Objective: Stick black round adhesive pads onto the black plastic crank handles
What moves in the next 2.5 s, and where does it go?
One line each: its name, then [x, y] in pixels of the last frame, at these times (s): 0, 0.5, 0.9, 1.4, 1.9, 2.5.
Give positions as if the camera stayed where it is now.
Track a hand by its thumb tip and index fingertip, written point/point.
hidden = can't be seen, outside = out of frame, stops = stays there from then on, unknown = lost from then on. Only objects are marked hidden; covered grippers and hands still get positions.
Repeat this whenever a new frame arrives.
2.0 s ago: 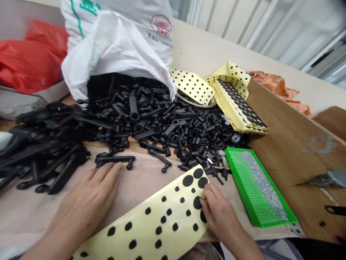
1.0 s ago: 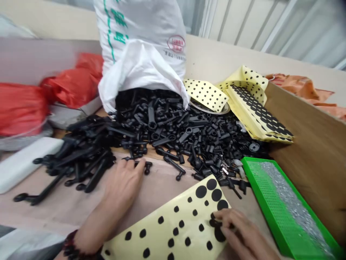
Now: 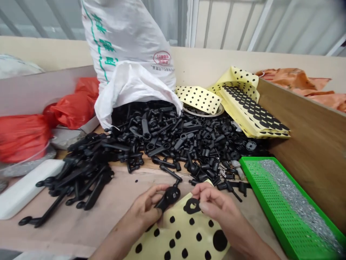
black plastic crank handle: [165, 201] [179, 209] [178, 210] stops
black round adhesive pad: [192, 206] [190, 204] [188, 206] [186, 206] stops
left hand: [164, 211]/[170, 187] [176, 223]/[188, 197] [175, 223]/[190, 197] [179, 212]/[190, 198] [178, 214]/[186, 196] [184, 207]/[190, 197]
right hand: [202, 205]/[204, 212] [199, 204]/[202, 209] [196, 205]/[200, 210] [193, 204]/[198, 211] [193, 204]/[199, 209] [191, 206]/[195, 212]

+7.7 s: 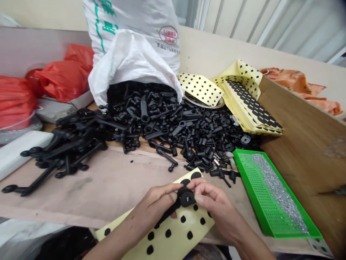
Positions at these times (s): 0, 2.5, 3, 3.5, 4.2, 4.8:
black plastic crank handle: hidden hidden hidden [97, 158] [156, 168] [170, 200]
black plastic crank handle: hidden hidden hidden hidden [132, 155] [141, 179]
bunch of black crank handles: [62, 150] [69, 143] [87, 152] [90, 155] [127, 144] [126, 148]
left hand: [180, 191]/[190, 188] [74, 146]/[63, 133] [80, 153]/[71, 141] [100, 159]/[98, 158] [155, 174]/[154, 172] [161, 210]/[165, 212]

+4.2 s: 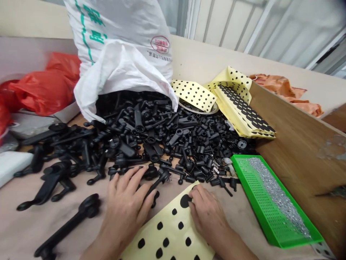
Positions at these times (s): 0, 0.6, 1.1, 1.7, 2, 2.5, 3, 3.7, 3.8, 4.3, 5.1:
black plastic crank handle: [154, 185] [172, 219] [171, 218] [165, 217] [166, 218] [160, 225] [170, 232] [169, 232] [169, 233] [169, 224] [158, 228]
black round adhesive pad: [185, 201] hidden hidden [184, 202] [183, 202] [197, 200] [183, 217] [182, 215] [182, 216] [180, 214] [171, 220]
black plastic crank handle: [127, 172] [139, 198] stops
left hand: [154, 192]/[152, 189] [163, 233]/[167, 234] [164, 230]/[168, 232] [157, 223]/[166, 209] [158, 226]/[166, 211] [167, 226]/[168, 208] [176, 217]/[180, 206] [172, 209]/[178, 204] [172, 210]/[178, 205] [180, 217]/[183, 206] [169, 222]/[171, 214]
right hand: [194, 201]/[190, 203] [195, 197]/[191, 204] [194, 202]/[191, 211] [195, 207]/[187, 214] [194, 208]/[186, 218] [202, 203]/[204, 207] [192, 215]/[196, 220] [190, 213]/[195, 218] [190, 214]/[195, 219] [187, 213]/[191, 219] [186, 205]/[185, 214]

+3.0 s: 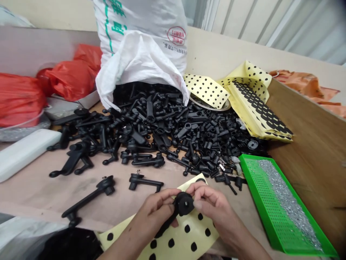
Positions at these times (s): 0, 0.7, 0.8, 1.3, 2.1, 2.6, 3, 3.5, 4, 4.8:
black plastic crank handle: [172, 215] [171, 216] [171, 216] [172, 209] [161, 210] hidden hidden hidden hidden hidden
black round adhesive pad: [185, 204] [185, 203] [184, 203] [182, 202] [174, 205] hidden hidden hidden hidden hidden
left hand: [179, 203]/[183, 194] [175, 195]/[182, 193] [176, 196]/[181, 194] [182, 204]/[186, 195] [172, 207]/[174, 200] unknown
right hand: [195, 203]/[198, 209] [193, 202]/[197, 207] [192, 202]/[196, 207] [189, 200]/[193, 207] [189, 193]/[188, 202] [180, 240]/[172, 233] [218, 211]/[211, 208] [218, 208]/[212, 206] [217, 208]/[215, 215] [217, 216]/[221, 223]

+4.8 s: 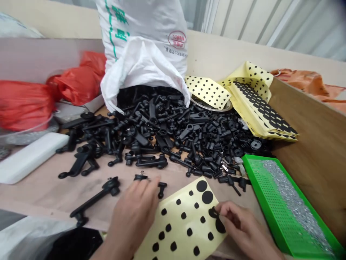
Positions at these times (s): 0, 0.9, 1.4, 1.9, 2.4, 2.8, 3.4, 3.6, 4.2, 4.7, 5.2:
yellow adhesive pad backing sheet: [173, 224] [173, 224] [173, 224] [173, 224] [173, 224] [173, 224] [172, 240] [168, 239] [166, 228] stops
black plastic crank handle: [150, 183] [161, 196] [180, 213] [180, 215] [180, 207] [175, 209] hidden hidden hidden hidden hidden
black round adhesive pad: [214, 212] [207, 211] [196, 203] [194, 203] [191, 203] [187, 207] hidden hidden hidden hidden hidden
black plastic crank handle: [95, 199] [95, 199] [95, 199] [95, 199] [95, 199] [95, 199] [95, 199] [95, 199] [95, 199] [95, 199] [101, 195]
left hand: [157, 195]/[164, 182] [173, 193]/[172, 179] [188, 198]/[193, 189] [187, 197]/[195, 194] [191, 205]/[194, 199] [189, 208]/[191, 203] outside/[103, 258] [168, 245]/[184, 235] [213, 237]/[218, 224] [215, 246]/[219, 225] [113, 192]/[114, 177]
right hand: [221, 217]/[225, 225] [214, 206]/[216, 211] [205, 201]/[208, 204] [201, 201]/[204, 204] [197, 203]/[202, 207] [199, 198]/[195, 199] [223, 232]/[220, 222] [222, 226]/[218, 219] [229, 223]/[223, 225] [227, 227]/[227, 238] [225, 231]/[224, 237]

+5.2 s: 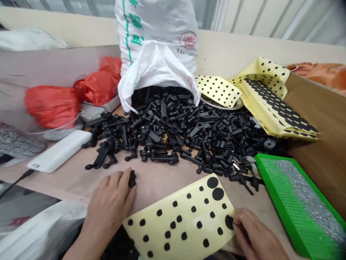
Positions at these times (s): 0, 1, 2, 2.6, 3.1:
yellow adhesive pad backing sheet: [181, 220] [190, 217] [180, 218] stops
black plastic crank handle: [122, 185] [193, 190] [201, 197] [202, 200] [202, 201]
black round adhesive pad: [230, 222] [231, 215] [216, 197] [213, 198] [212, 198]
left hand: [132, 183]/[132, 169] [196, 192]/[198, 179] [201, 206]/[209, 190] [203, 207]/[210, 192] [207, 194]/[210, 191]
right hand: [237, 227]/[237, 232] [238, 214]/[242, 220] [223, 197]/[227, 202] [221, 199]/[226, 204] [218, 198]/[223, 205]

